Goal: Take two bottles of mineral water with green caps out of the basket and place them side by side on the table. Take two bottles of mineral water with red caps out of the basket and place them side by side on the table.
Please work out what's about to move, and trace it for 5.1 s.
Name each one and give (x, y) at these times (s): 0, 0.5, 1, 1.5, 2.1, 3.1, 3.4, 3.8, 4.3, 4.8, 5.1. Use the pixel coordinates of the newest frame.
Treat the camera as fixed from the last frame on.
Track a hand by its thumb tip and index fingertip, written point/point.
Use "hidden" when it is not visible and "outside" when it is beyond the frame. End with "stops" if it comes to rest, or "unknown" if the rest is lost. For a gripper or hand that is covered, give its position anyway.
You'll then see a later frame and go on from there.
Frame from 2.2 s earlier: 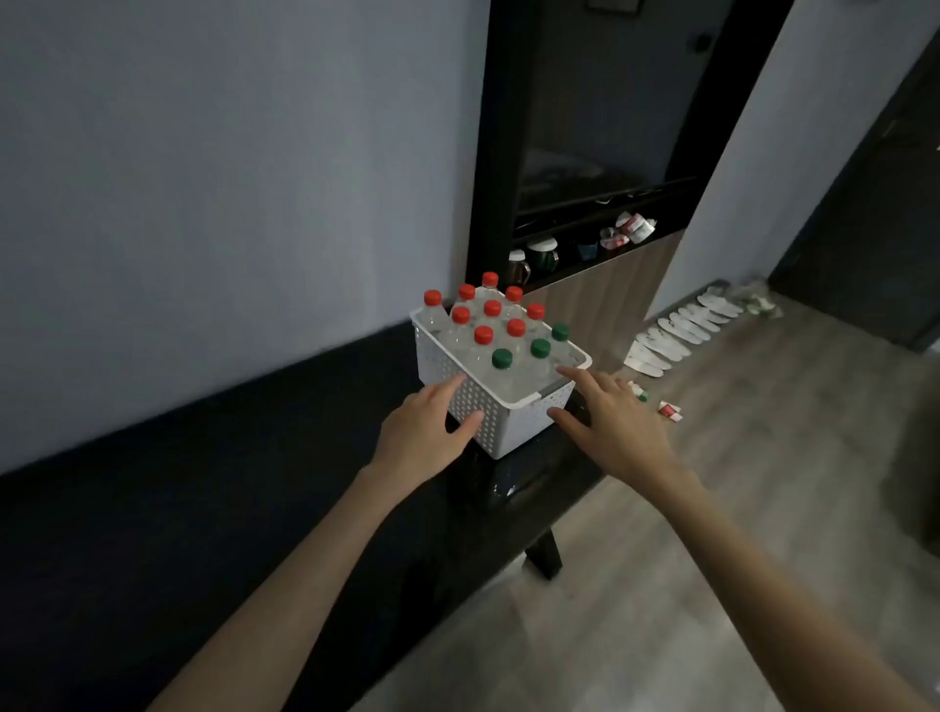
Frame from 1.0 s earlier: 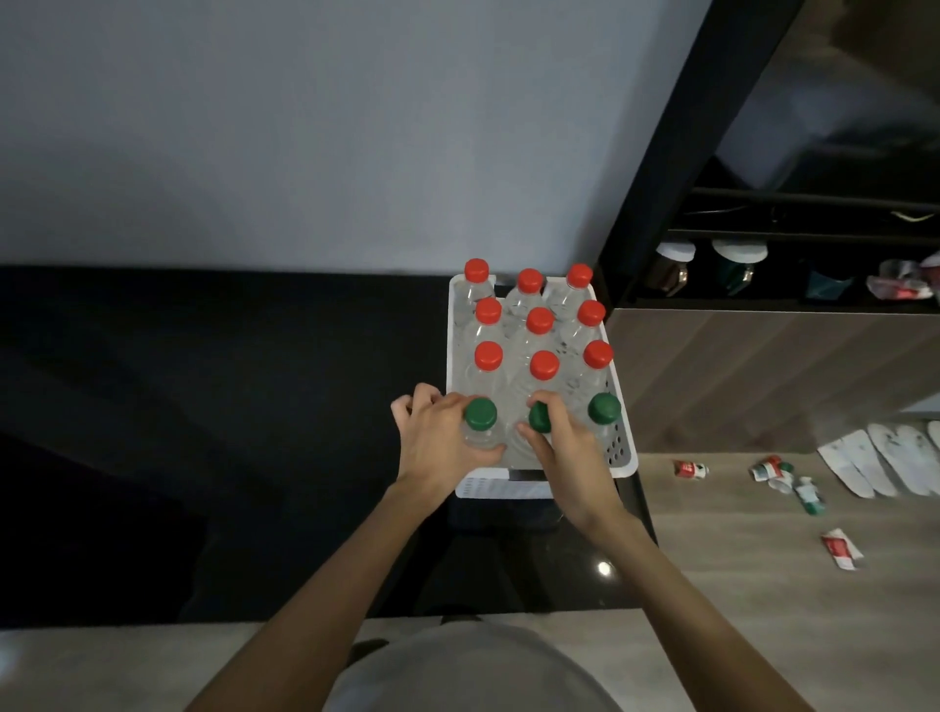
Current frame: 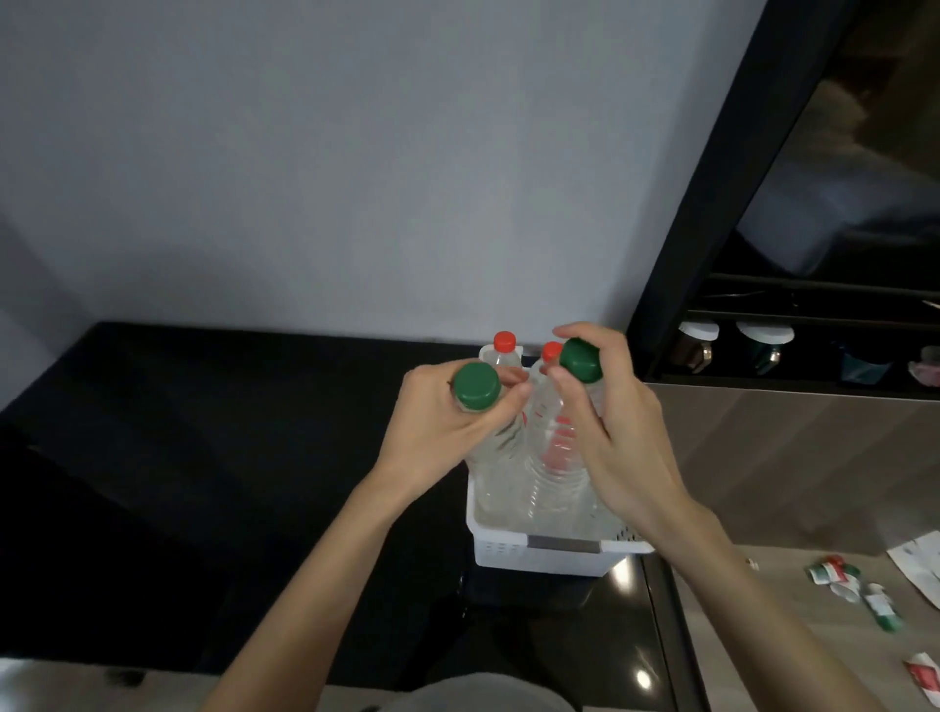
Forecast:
green-capped water bottle: (488, 418) (246, 456) (167, 486) (175, 497) (193, 483) stops
green-capped water bottle: (566, 418) (328, 452) (239, 476) (238, 493) (259, 482) stops
red-capped water bottle: (511, 439) (511, 439) (511, 439) (511, 439) (511, 439) (508, 463) (506, 459) (509, 404) (396, 309) (331, 397) (329, 401)
red-capped water bottle: (563, 455) (563, 455) (563, 455) (563, 455) (563, 455) (554, 474) (553, 473) (569, 413) (463, 326) (380, 399) (383, 403)
left hand: (524, 392)/(523, 378) (283, 395)/(288, 388) (205, 450)/(206, 439) (209, 479)/(214, 426) (289, 391)/(290, 336) (517, 492)/(521, 438) (515, 485)/(517, 444) (524, 430)/(517, 394) (414, 321)/(414, 272) (341, 407)/(350, 370) (335, 410)/(344, 372)
right hand: (558, 369)/(554, 337) (305, 392)/(309, 362) (221, 448)/(219, 429) (217, 470)/(209, 449) (391, 396)/(390, 364) (521, 490)/(554, 436) (524, 482)/(548, 450) (529, 419)/(570, 378) (442, 318)/(483, 279) (365, 402)/(383, 354) (366, 411)/(378, 362)

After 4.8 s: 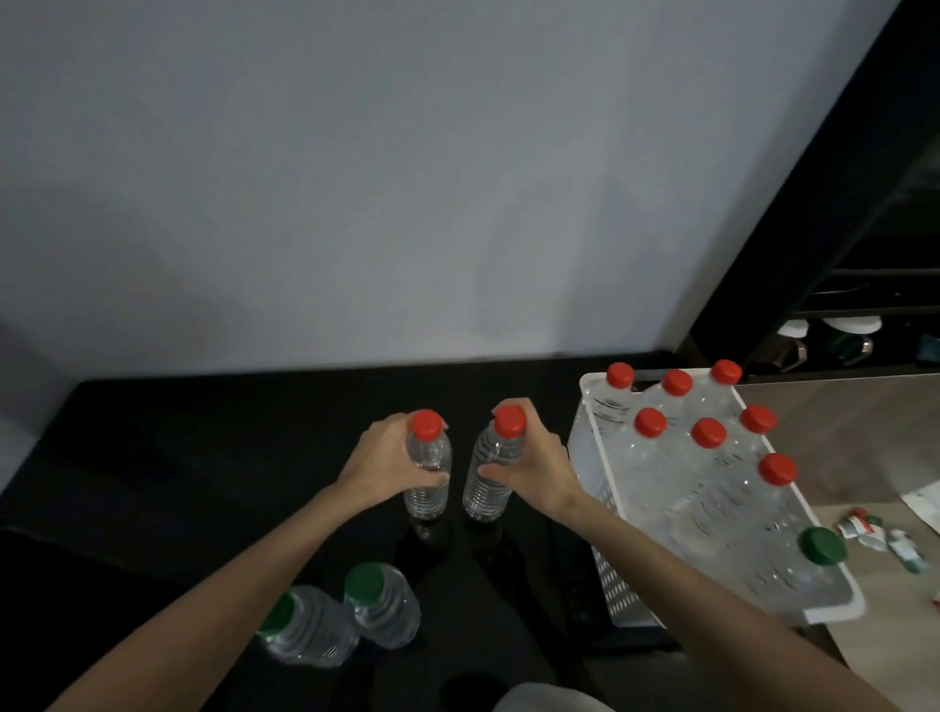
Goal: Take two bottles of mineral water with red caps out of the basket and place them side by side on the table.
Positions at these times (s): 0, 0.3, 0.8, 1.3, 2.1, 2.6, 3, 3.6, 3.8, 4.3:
red-capped water bottle: (640, 446) (640, 446) (640, 446) (640, 446) (634, 457) (640, 444) (658, 364) (475, 308) (443, 354) (445, 391)
red-capped water bottle: (695, 457) (695, 457) (695, 457) (695, 457) (686, 481) (702, 455) (771, 365) (571, 329) (531, 358) (496, 389)
left hand: (449, 481)/(446, 431) (434, 481)/(433, 431) (454, 436)/(438, 370) (662, 410)/(648, 348) (654, 492)/(658, 442) (661, 475)/(648, 434) (694, 395)/(680, 332) (504, 307)/(480, 263) (465, 353)/(444, 319) (461, 400)/(454, 361)
right hand: (481, 473)/(495, 413) (475, 478)/(478, 418) (496, 438)/(499, 388) (676, 428)/(693, 393) (652, 495)/(678, 455) (670, 466)/(695, 426) (732, 379)/(778, 328) (549, 328)/(573, 276) (519, 361)/(531, 311) (487, 406)/(489, 358)

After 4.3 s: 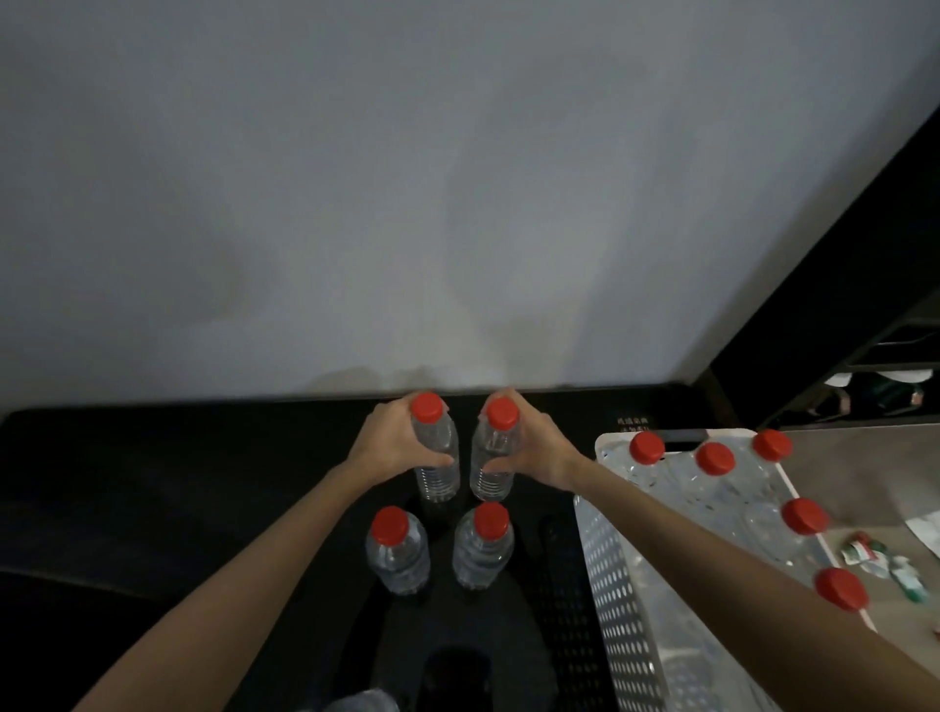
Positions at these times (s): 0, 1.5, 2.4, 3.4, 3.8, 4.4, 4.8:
red-capped water bottle: (640, 469) (640, 469) (636, 499) (657, 409) (409, 394) (286, 471) (306, 509)
red-capped water bottle: (708, 482) (708, 482) (695, 492) (806, 407) (558, 354) (364, 435) (352, 457)
left hand: (453, 466)/(446, 415) (679, 494)/(634, 421) (665, 529)/(650, 483) (727, 430)/(706, 357) (478, 429)/(432, 326) (308, 479)/(277, 432) (324, 516)/(307, 466)
right hand: (485, 474)/(488, 414) (689, 481)/(719, 439) (670, 485)/(691, 468) (799, 389)/(877, 349) (542, 337)/(601, 283) (328, 416)/(348, 383) (323, 454)/(323, 422)

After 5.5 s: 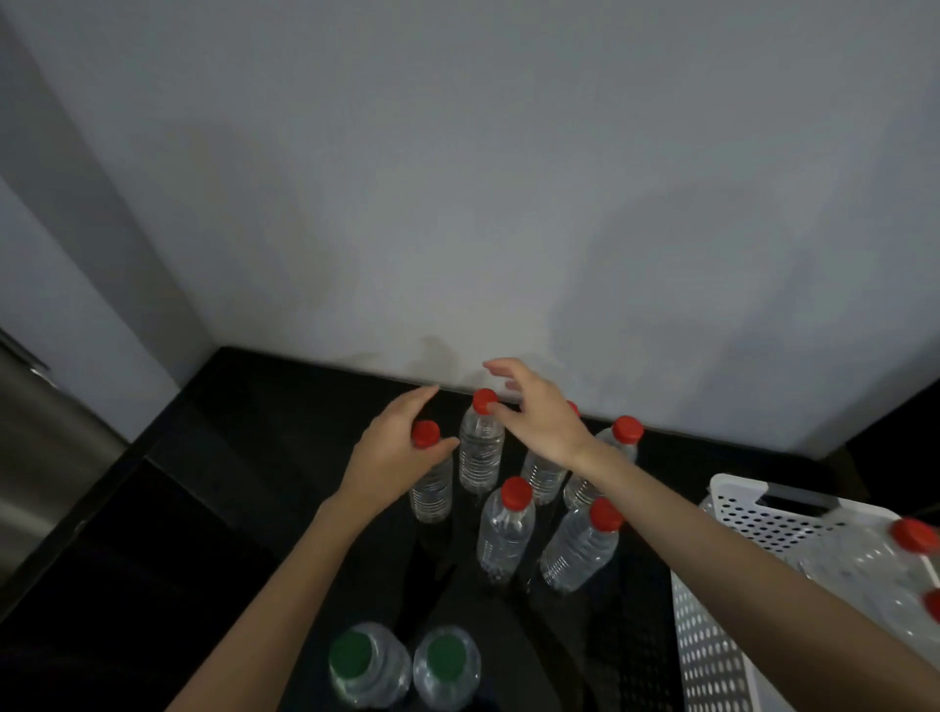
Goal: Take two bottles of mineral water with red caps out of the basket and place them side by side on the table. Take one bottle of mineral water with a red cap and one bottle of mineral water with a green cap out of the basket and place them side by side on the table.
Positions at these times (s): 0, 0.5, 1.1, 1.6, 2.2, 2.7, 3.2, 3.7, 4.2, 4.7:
green-capped water bottle: outside outside outside outside outside outside outside (699, 648) (628, 633) (620, 624)
red-capped water bottle: outside outside outside (935, 697) (849, 689) (888, 637) (876, 549) (607, 611) (551, 625) (548, 623)
left hand: (455, 442)/(434, 383) (703, 437)/(703, 363) (939, 650)/(938, 591) outside outside/(885, 679) outside/(918, 620) outside/(925, 514) (688, 648)/(621, 572) (605, 656)/(566, 593) (593, 650)/(562, 594)
right hand: (486, 404)/(484, 364) (787, 462)/(793, 401) outside outside outside outside outside (697, 607)/(703, 593) (623, 629)/(631, 597) (624, 630)/(613, 570)

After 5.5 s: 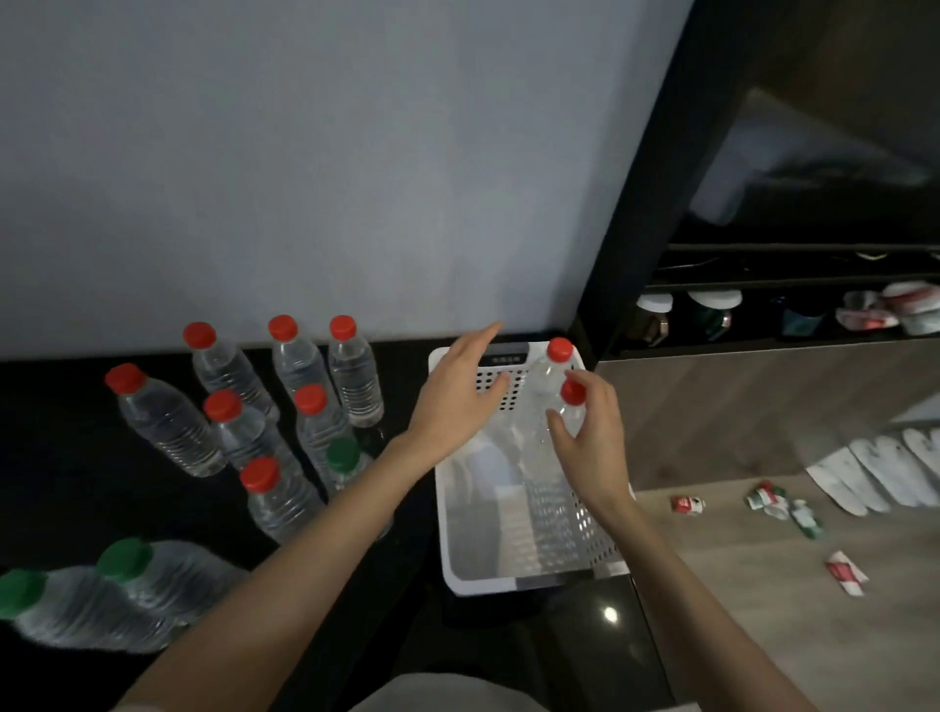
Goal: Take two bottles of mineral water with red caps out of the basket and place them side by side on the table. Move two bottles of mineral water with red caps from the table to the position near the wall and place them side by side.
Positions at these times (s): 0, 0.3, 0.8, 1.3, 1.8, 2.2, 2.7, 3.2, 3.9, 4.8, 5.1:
red-capped water bottle: (567, 413) (563, 415) (551, 431) (554, 428) (574, 363) (379, 396) outside outside outside outside outside
red-capped water bottle: (548, 376) (548, 376) (532, 380) (516, 389) (482, 319) (233, 313) outside outside outside outside outside
left hand: (508, 372)/(496, 319) (549, 368)/(545, 326) (570, 393)/(545, 364) (557, 402)/(532, 375) (534, 313)/(489, 275) (283, 298)/(207, 239) unknown
right hand: (550, 410)/(568, 372) (554, 401)/(565, 385) (529, 423)/(550, 400) (533, 424)/(554, 406) (567, 334)/(600, 311) (298, 354)/(374, 292) unknown

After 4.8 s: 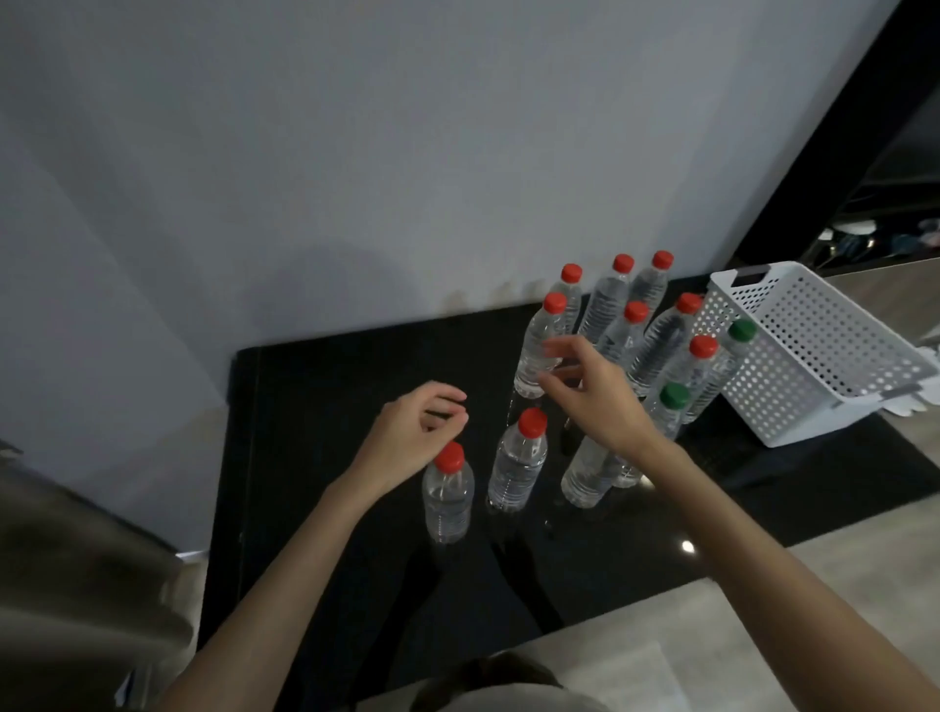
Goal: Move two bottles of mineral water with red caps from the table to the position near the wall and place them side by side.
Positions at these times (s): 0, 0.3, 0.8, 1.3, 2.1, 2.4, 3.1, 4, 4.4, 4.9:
red-capped water bottle: (539, 345) (539, 345) (541, 343) (543, 346) (357, 356) (252, 363) (250, 306) (248, 303) (241, 297) (186, 250)
red-capped water bottle: (566, 295) (566, 295) (561, 308) (558, 309) (441, 306) (342, 328) (285, 294) (276, 291) (270, 288) (232, 262)
left hand: (468, 418)/(468, 394) (523, 323)/(516, 286) (569, 333)/(550, 310) (570, 347)/(551, 325) (380, 355)/(357, 337) (274, 357)/(249, 349) (270, 307)/(251, 291) (264, 316)/(233, 293) (260, 311)/(229, 281) (251, 263)/(210, 216)
right hand: (540, 373)/(544, 343) (573, 297)/(580, 277) (565, 288)/(556, 266) (548, 294)/(552, 282) (435, 281)/(437, 269) (332, 305)/(331, 294) (278, 286)/(280, 277) (269, 292)/(273, 251) (264, 293)/(269, 245) (305, 248)/(295, 193)

